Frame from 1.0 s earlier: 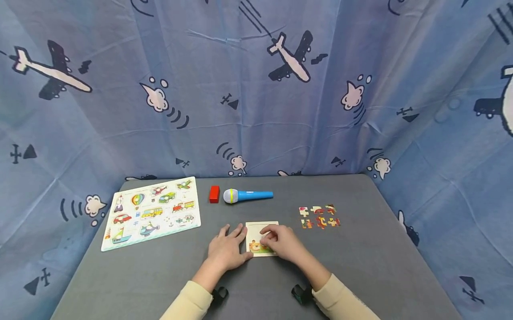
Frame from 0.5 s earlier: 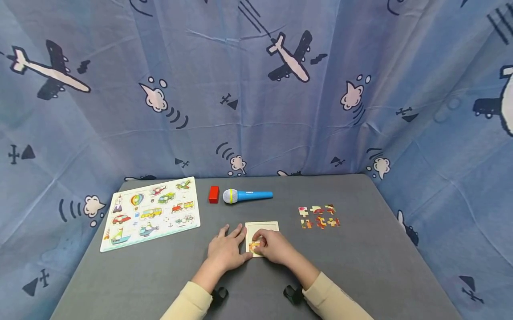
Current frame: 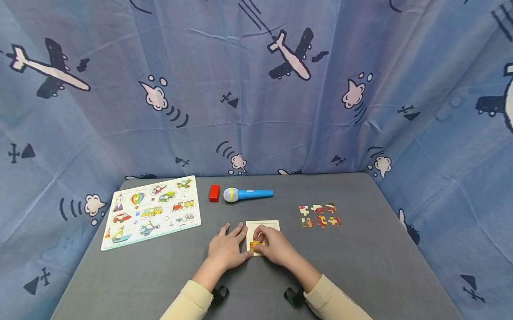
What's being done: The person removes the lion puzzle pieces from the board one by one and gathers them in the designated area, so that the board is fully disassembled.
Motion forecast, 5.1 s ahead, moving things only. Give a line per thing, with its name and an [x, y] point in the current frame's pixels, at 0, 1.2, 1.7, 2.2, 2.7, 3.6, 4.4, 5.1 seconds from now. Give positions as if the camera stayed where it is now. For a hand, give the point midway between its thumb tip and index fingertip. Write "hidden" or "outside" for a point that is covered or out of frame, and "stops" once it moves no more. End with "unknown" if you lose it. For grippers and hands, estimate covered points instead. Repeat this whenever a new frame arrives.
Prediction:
orange and yellow puzzle piece: [255, 244] [302, 238] [310, 239] stops
yellow-green and orange puzzle piece: [264, 246] [264, 246] [264, 246] [264, 246] [264, 246] [262, 246] [263, 247] [283, 239]
right hand: [263, 243] [310, 233] [318, 233] [321, 225] [305, 216] [272, 246] [272, 245] [293, 234]

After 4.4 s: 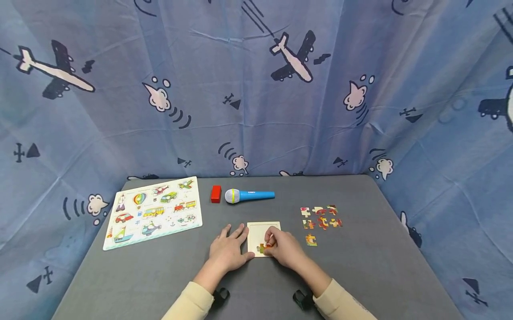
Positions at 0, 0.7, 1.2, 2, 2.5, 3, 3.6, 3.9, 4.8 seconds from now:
yellow-green and orange puzzle piece: [264, 248] [284, 241] [309, 239] [326, 239] stops
right hand: [273, 247] [294, 236] [320, 232] [338, 236] [338, 232] [318, 223] [287, 233] [279, 241] [281, 247]

